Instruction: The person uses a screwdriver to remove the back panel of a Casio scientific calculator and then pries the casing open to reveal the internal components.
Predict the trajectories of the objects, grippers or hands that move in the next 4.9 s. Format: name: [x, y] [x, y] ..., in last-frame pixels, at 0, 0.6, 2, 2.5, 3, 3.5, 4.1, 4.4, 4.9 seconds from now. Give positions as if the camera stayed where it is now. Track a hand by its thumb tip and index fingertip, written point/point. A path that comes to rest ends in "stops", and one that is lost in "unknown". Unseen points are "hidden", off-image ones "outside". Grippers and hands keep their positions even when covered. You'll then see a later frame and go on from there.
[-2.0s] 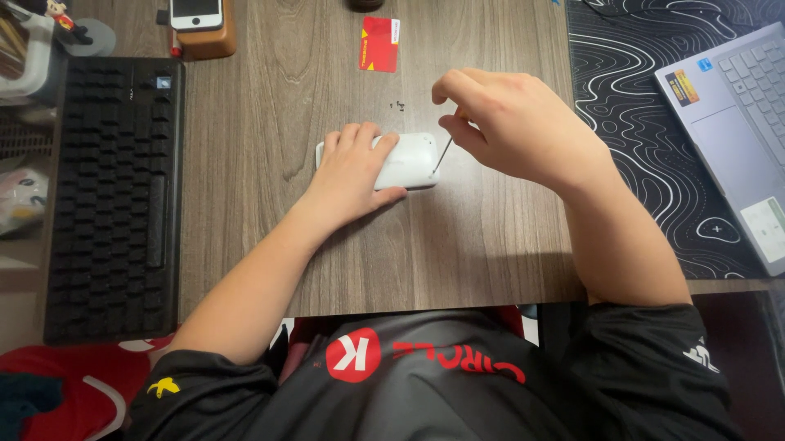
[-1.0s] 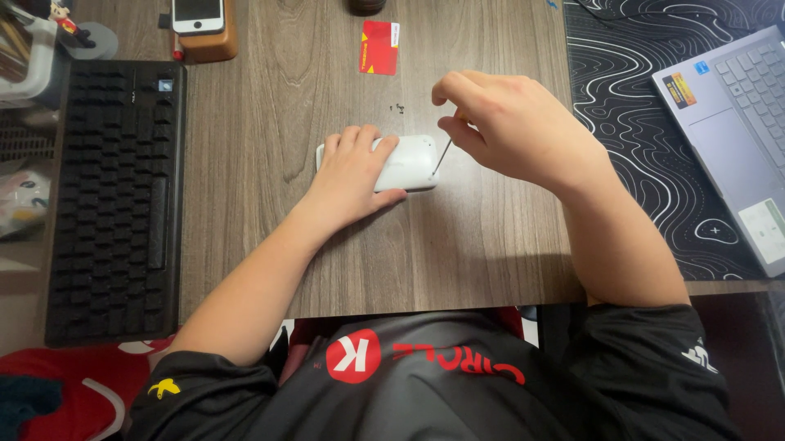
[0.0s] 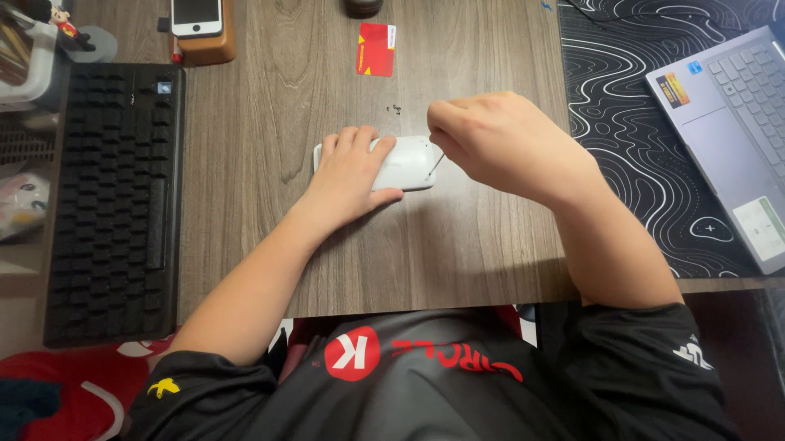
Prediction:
yellow-handled screwdriver: [444, 153] [447, 156] [455, 143] [458, 138] [456, 143] [458, 139] [459, 145] [455, 143] [463, 130]
right hand: [438, 133]/[459, 138] [452, 148]/[448, 144] [470, 138]/[447, 139] [452, 147]/[446, 120] [455, 126]/[474, 120] [467, 149]/[448, 128] [465, 130]/[466, 111] [458, 153]/[445, 133] [455, 133]/[456, 112]

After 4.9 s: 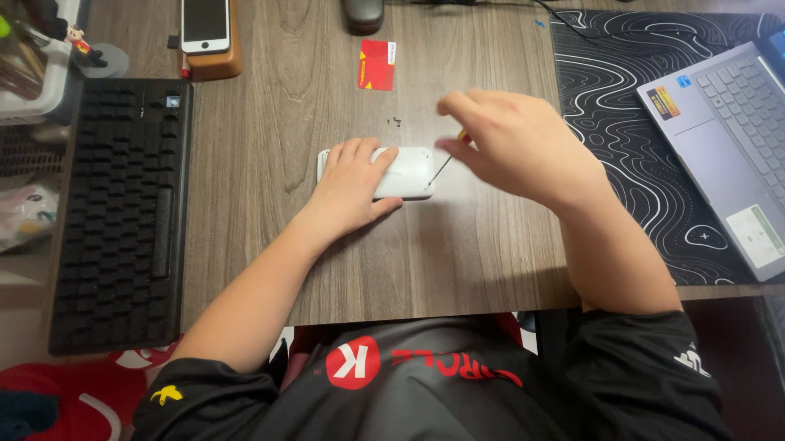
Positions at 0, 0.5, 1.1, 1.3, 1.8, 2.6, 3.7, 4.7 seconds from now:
yellow-handled screwdriver: [461, 141] [457, 150] [458, 148] [459, 150] [467, 141] [519, 115] [535, 74] [504, 160]
left hand: [398, 200]/[393, 153] [398, 201]/[393, 153] [397, 200]/[393, 153] [399, 200]/[393, 153] [427, 190]/[427, 178] [426, 177]/[421, 171] [360, 197]/[355, 148] [357, 208]/[360, 155]
right hand: [454, 143]/[455, 123] [460, 137]/[459, 122] [461, 153]/[451, 131] [459, 137]/[453, 117] [463, 136]/[455, 113] [527, 106]/[518, 73] [545, 26]/[567, 47] [390, 213]/[399, 150]

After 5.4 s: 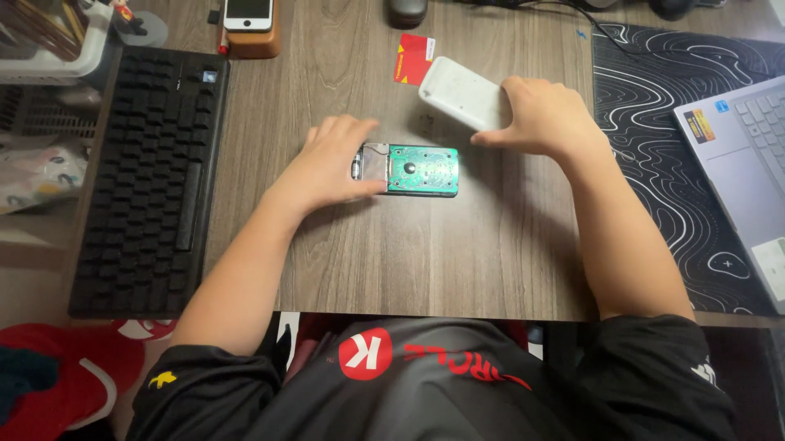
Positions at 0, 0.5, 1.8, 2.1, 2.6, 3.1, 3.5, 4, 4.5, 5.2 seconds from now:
yellow-handled screwdriver: [535, 167] [535, 167] [535, 167] [535, 167] [535, 167] [576, 130] [553, 117] [531, 109] [497, 123] [465, 134]
Casio calculator body: [405, 169] [405, 170] [411, 179] [419, 192] [431, 206] stops
white calculator back panel: [476, 102] [494, 98] [498, 108] [509, 135] [516, 169] stops
black AAA battery: [356, 165] [356, 165] [391, 134] [410, 144] [432, 158] stops
left hand: [382, 190]/[376, 128] [373, 204]/[374, 144] [385, 152]/[379, 137] [395, 164]/[398, 143] [412, 172]/[421, 148] [417, 198]/[421, 151] [415, 218]/[418, 150] [422, 213]/[419, 152] stops
right hand: [475, 142]/[511, 109] [485, 133]/[529, 111] [484, 134]/[529, 121] [486, 154]/[536, 137] [510, 165]/[546, 158] [555, 111]/[528, 94] [576, 64]/[558, 69] [531, 88]/[530, 100] [490, 110]/[482, 111] [451, 129]/[446, 143]

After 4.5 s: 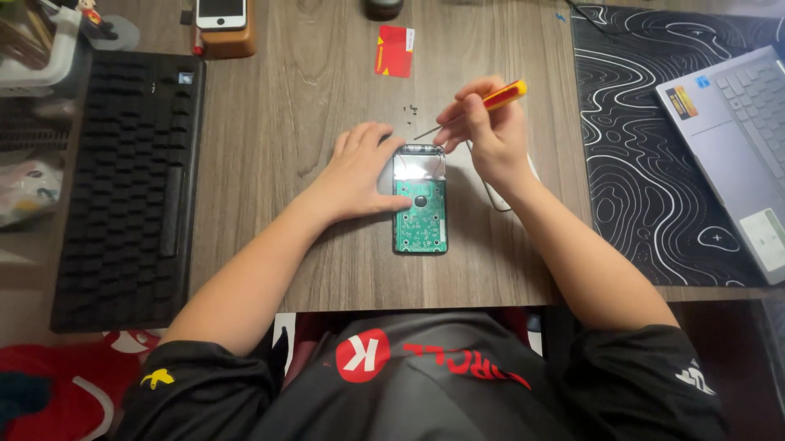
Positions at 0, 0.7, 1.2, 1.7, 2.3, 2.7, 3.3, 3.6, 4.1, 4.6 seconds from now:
yellow-handled screwdriver: [476, 109] [446, 122] [433, 125] [430, 117] [426, 118] [427, 124] [449, 112] [473, 104] [467, 145] [484, 129]
Casio calculator body: [420, 198] [419, 200] [419, 199] [418, 199] [420, 199] [420, 200] [421, 199] [420, 199] [421, 200] [404, 196]
right hand: [468, 96]/[461, 98] [431, 118]/[428, 133] [411, 124]/[418, 132] [401, 124]/[411, 142] [399, 128]/[405, 142] [401, 128]/[410, 140] [420, 115]/[427, 135] [434, 101]/[426, 128] [442, 101]/[420, 117] [447, 124]/[439, 116]

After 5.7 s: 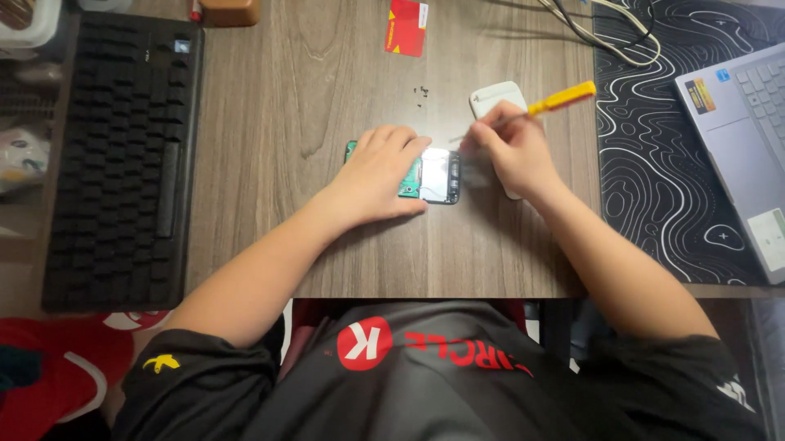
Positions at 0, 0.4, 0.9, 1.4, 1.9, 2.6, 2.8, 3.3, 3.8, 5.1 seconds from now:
yellow-handled screwdriver: [530, 111] [524, 124] [522, 119] [521, 108] [520, 104] [523, 101] [526, 105] [470, 198] [459, 198] [483, 167]
black AAA battery: [454, 176] [454, 175] [454, 175] [454, 175] [454, 175] [454, 175] [454, 175] hidden hidden [481, 137]
right hand: [469, 126]/[471, 133] [474, 132]/[469, 147] [476, 131]/[470, 150] [471, 126]/[467, 144] [472, 125]/[467, 142] [476, 124]/[473, 142] [475, 123]/[468, 141] [451, 173]/[454, 159] [446, 170]/[454, 164] [475, 144]/[478, 135]

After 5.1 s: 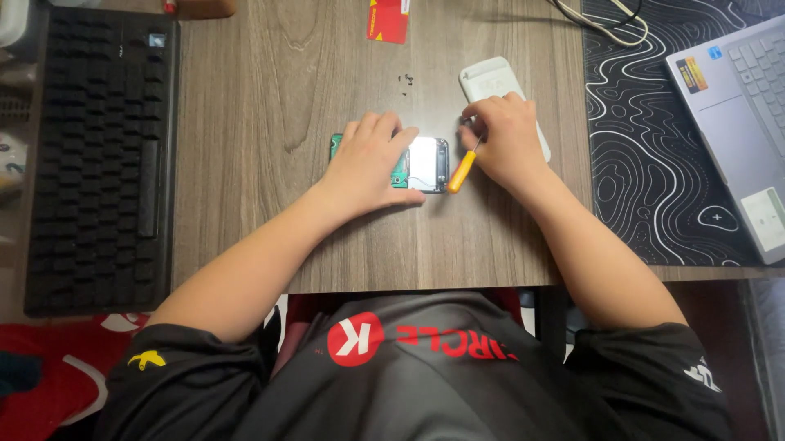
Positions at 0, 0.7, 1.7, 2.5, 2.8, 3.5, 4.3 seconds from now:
yellow-handled screwdriver: [471, 154] [585, 110] [533, 137] [513, 163] [514, 153] [507, 154] [505, 143]
Casio calculator body: [390, 163] [390, 163] [400, 152] [446, 134] [440, 139] [438, 137] [423, 123]
black AAA battery: [467, 124] [485, 127] [485, 127] hidden hidden hidden hidden
left hand: [423, 203]/[413, 136] [353, 205]/[363, 132] [361, 182]/[370, 147] [407, 204]/[449, 179] [421, 172]/[438, 162] [420, 166]/[423, 165] [400, 146]/[398, 140]
right hand: [463, 131]/[465, 122] [574, 67]/[522, 78] [500, 111]/[488, 96] [475, 134]/[452, 139] [471, 132]/[457, 144] [468, 132]/[456, 145] [479, 127]/[467, 103]

